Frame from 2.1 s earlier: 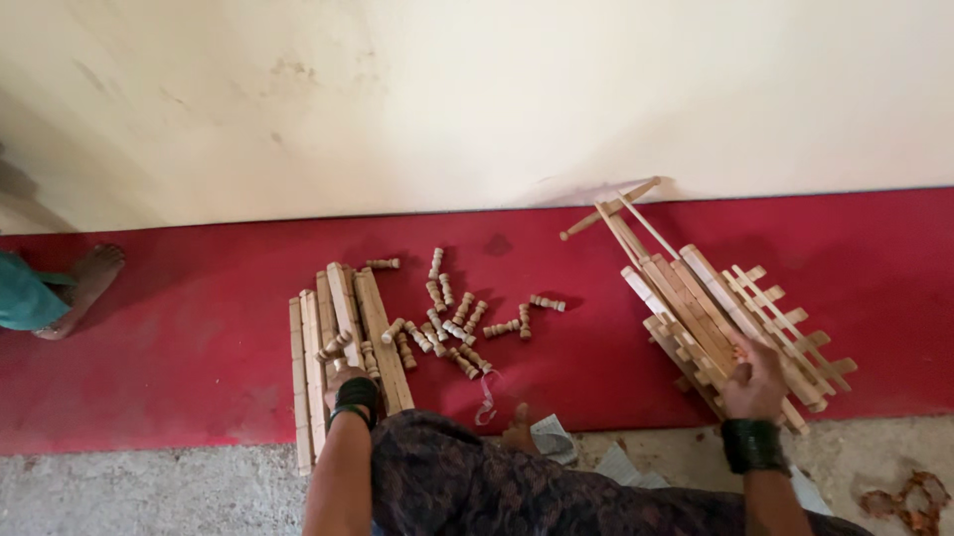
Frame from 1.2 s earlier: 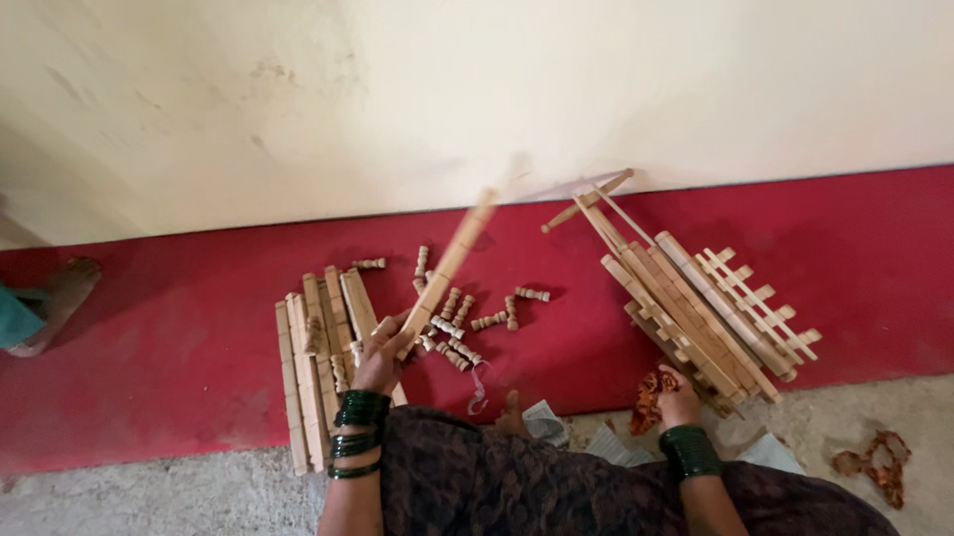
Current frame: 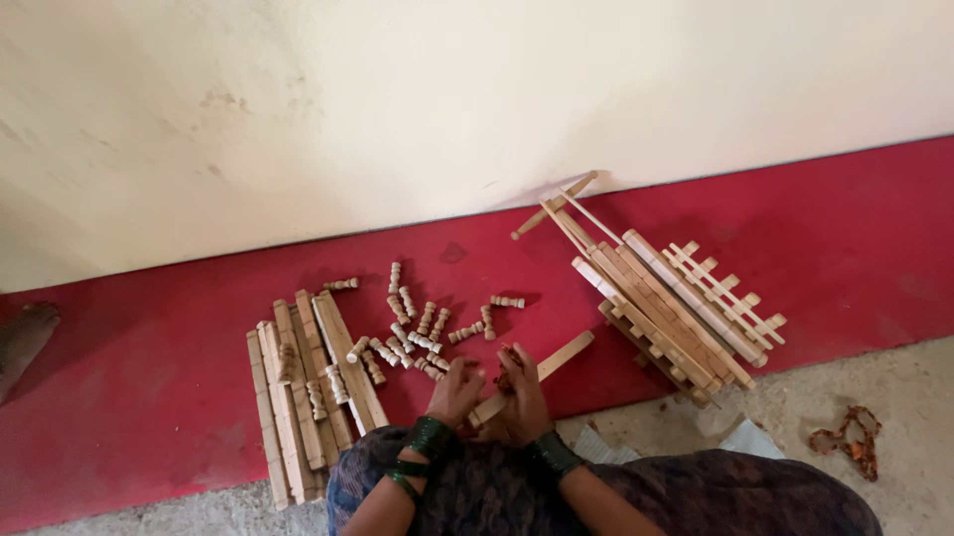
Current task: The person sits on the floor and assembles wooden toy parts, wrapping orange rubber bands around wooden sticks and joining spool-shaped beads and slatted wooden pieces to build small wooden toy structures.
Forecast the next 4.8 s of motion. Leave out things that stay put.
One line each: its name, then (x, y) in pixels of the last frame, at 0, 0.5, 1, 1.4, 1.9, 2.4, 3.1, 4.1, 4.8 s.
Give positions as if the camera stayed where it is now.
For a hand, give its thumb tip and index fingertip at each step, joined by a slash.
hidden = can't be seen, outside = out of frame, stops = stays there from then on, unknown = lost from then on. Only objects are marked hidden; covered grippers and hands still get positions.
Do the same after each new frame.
square wooden stick: (540, 374) (540, 374) (540, 374) (487, 323) (527, 331) (527, 319) (527, 311) (532, 318) (544, 302)
orange patterned rag: (505, 375) hidden hidden hidden hidden (583, 289) (543, 262) (532, 334) (527, 323)
left hand: (482, 369)/(477, 359) (486, 375)/(490, 362) (430, 342)/(430, 329) (431, 344)/(428, 332) (492, 337)/(502, 326) (524, 246)/(531, 244) (534, 243)/(548, 239) (525, 247)/(511, 268) (512, 267)/(539, 272)
right hand: (514, 387)/(503, 349) (478, 407)/(480, 367) (432, 379)/(426, 373) (453, 372)/(446, 358) (498, 370)/(495, 340) (611, 267)/(596, 258) (525, 294)/(528, 265) (521, 337)/(531, 320) (520, 323)/(519, 323)

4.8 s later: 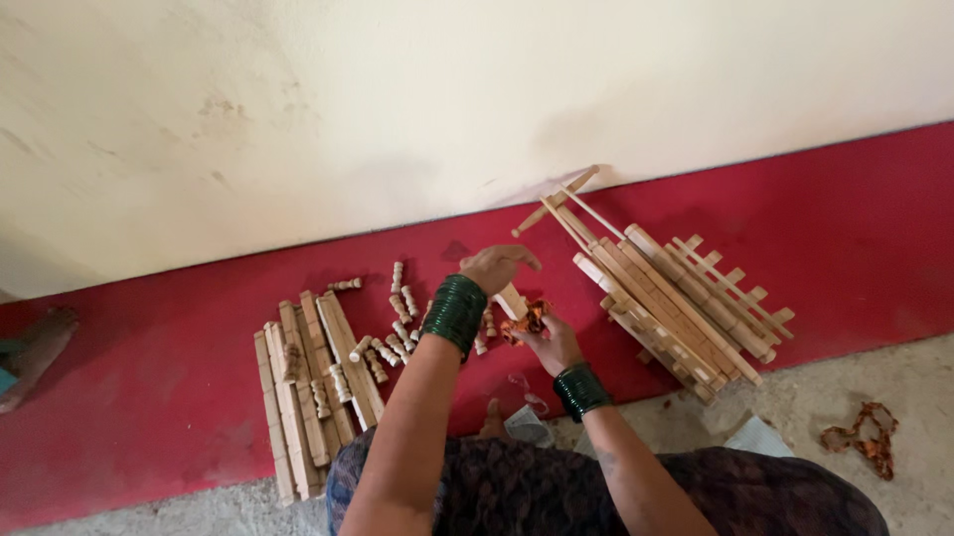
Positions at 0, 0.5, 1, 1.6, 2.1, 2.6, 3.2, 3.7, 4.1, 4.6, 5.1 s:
square wooden stick: (510, 301) (501, 302) (512, 313) (533, 331) (540, 337) (547, 343) (545, 344) (544, 333) (543, 325) stops
orange patterned rag: (525, 320) (515, 315) (539, 335) (540, 296) (530, 321) (553, 319) (546, 317) (541, 324) (547, 313) (543, 339) (541, 349)
left hand: (507, 264)/(535, 269) (512, 265)/(521, 271) (520, 244)/(516, 241) (553, 242)/(552, 240) (555, 246)/(556, 263) (594, 249)/(587, 246) (584, 249)/(572, 254) (573, 249)/(566, 255) (570, 257)/(559, 237) (585, 248)/(564, 238) (548, 240)/(532, 255)
right hand: (517, 321)/(517, 320) (514, 307)/(509, 306) (544, 320)/(547, 312) (524, 303)/(524, 286) (529, 329)/(532, 313) (541, 313)/(546, 302) (527, 318)/(531, 301) (539, 324)/(539, 298) (557, 279)/(542, 270) (527, 322)/(535, 310) (517, 291)/(518, 277)

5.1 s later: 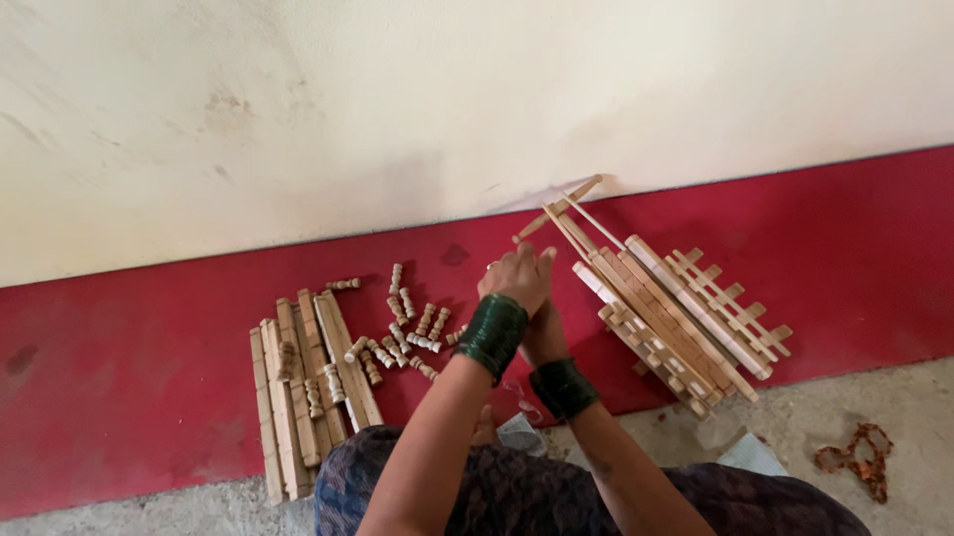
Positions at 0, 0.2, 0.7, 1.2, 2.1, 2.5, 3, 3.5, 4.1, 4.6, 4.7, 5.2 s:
square wooden stick: (534, 328) (533, 330) (528, 337) (524, 336) (529, 336) (513, 320) hidden hidden hidden (540, 315) (546, 328) hidden
orange patterned rag: (536, 357) (535, 361) (533, 370) (518, 347) (535, 374) (513, 338) hidden hidden hidden (534, 342) hidden hidden
left hand: (548, 248)/(531, 262) (557, 260)/(532, 270) (537, 273)/(528, 291) (530, 266)/(541, 315) (528, 267)/(541, 312) (508, 249)/(518, 274) (531, 299)/(546, 284) (577, 307)/(607, 291) (548, 297)/(554, 263) (547, 281)/(536, 272) (558, 285)/(544, 286) (559, 277)/(547, 288)
right hand: (515, 298)/(516, 283) (531, 299)/(509, 290) (521, 360)/(531, 337) (504, 347)/(515, 338) (522, 361)/(526, 354) (502, 332)/(506, 327) (525, 311)/(518, 300) (537, 330)/(553, 305) (544, 290)/(526, 290) (523, 323)/(532, 313) (529, 329)/(541, 311) (520, 300)/(521, 284)

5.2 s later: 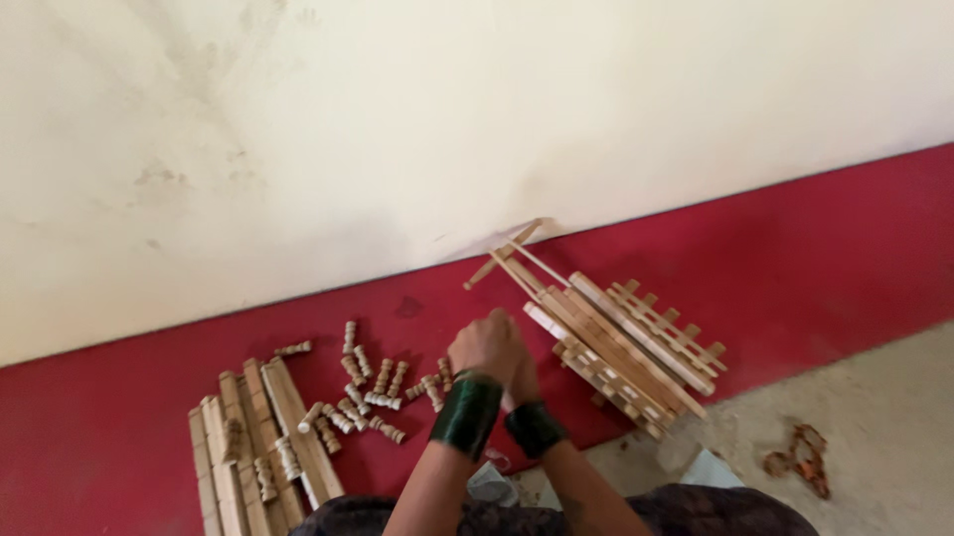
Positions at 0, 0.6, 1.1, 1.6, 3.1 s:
left hand: (511, 321)/(501, 333) (491, 351)/(496, 341) (515, 338)/(531, 331) (532, 335)/(521, 320) (544, 333)/(516, 283)
right hand: (476, 346)/(475, 331) (489, 348)/(466, 352) (516, 413)/(506, 377) (522, 341)/(482, 326) (510, 335)/(482, 318)

